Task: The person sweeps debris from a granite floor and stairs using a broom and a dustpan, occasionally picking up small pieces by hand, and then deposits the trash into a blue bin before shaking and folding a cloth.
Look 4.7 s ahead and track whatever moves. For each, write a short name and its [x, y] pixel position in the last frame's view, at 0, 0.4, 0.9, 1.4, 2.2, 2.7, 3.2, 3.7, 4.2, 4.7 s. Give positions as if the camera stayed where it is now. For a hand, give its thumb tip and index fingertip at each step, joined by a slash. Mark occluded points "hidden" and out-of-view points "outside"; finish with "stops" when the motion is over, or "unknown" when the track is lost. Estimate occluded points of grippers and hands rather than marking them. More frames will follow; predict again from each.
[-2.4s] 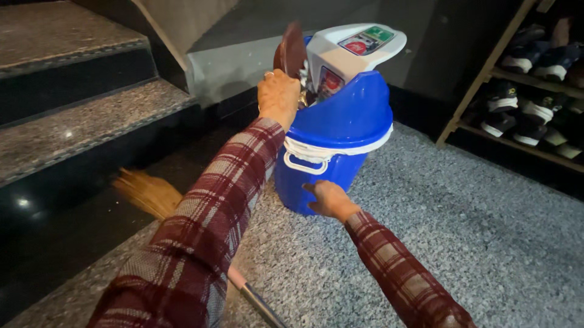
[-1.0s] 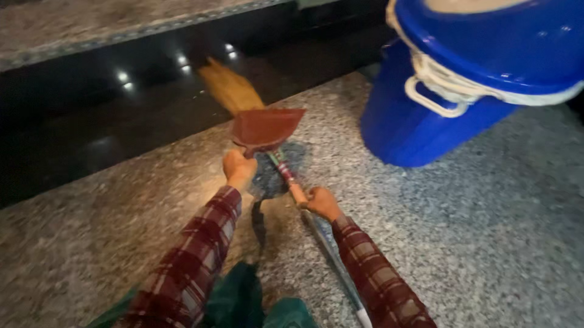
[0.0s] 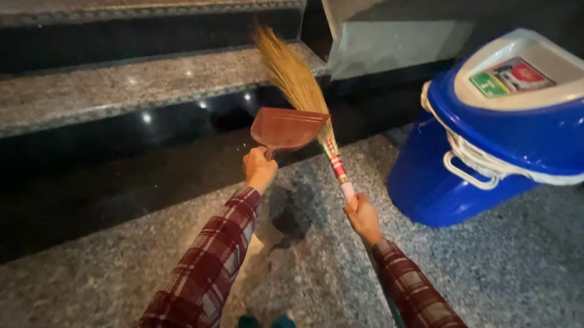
brown plastic dustpan: [287, 129] [265, 55] outside outside outside outside outside outside outside outside
straw broom with metal handle: [345, 185] [325, 89] outside outside hidden hidden outside outside outside outside
left hand: [271, 159]/[269, 156] [251, 88]/[248, 85] outside outside outside outside outside outside outside outside
right hand: [347, 205]/[355, 197] [324, 119]/[332, 115] outside outside outside outside outside outside outside outside

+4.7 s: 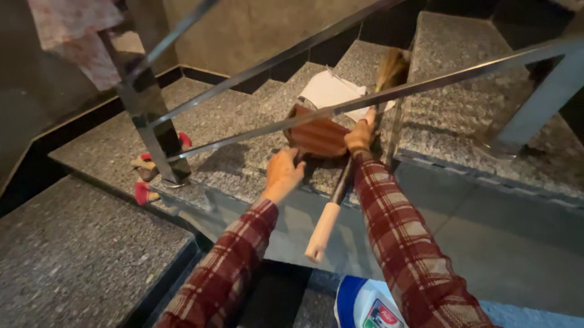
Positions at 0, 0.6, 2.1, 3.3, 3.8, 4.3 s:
straw broom with metal handle: [367, 123] [372, 142] stops
blue bin with white swing lid: [370, 308] [370, 308] [370, 308] [373, 297] [359, 278] [367, 320]
left hand: [304, 163]/[300, 154] [316, 165]/[297, 158] outside/[385, 321] outside/[358, 326] [362, 319]/[343, 307] outside
right hand: [351, 129]/[364, 112] [337, 138]/[338, 130] outside/[431, 312] [382, 323]/[382, 321] [357, 295]/[362, 286] outside/[348, 315]

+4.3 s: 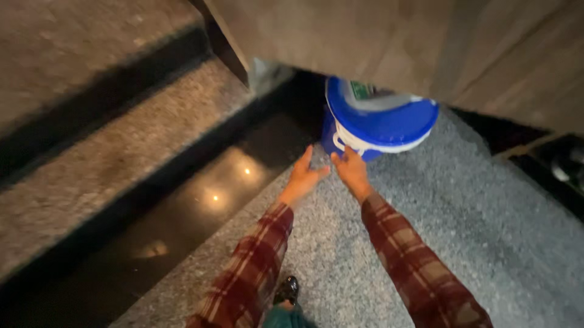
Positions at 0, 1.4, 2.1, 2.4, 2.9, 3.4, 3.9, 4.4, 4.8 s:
left hand: [328, 167]/[310, 145] outside outside outside outside outside outside outside outside
right hand: [332, 155]/[343, 147] outside outside outside outside outside [152, 8]/outside outside outside

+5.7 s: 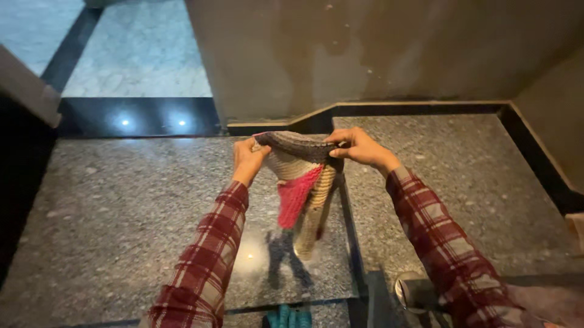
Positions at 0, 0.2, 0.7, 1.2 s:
pink, beige and grey knitted cloth: [303, 182] [303, 176] [267, 166] [216, 171]
left hand: [269, 150]/[266, 148] [270, 131]/[270, 135] [305, 134]/[303, 131] [251, 119]/[228, 109]
right hand: [332, 155]/[326, 146] [327, 145]/[323, 136] [297, 150]/[298, 125] [258, 111]/[260, 105]

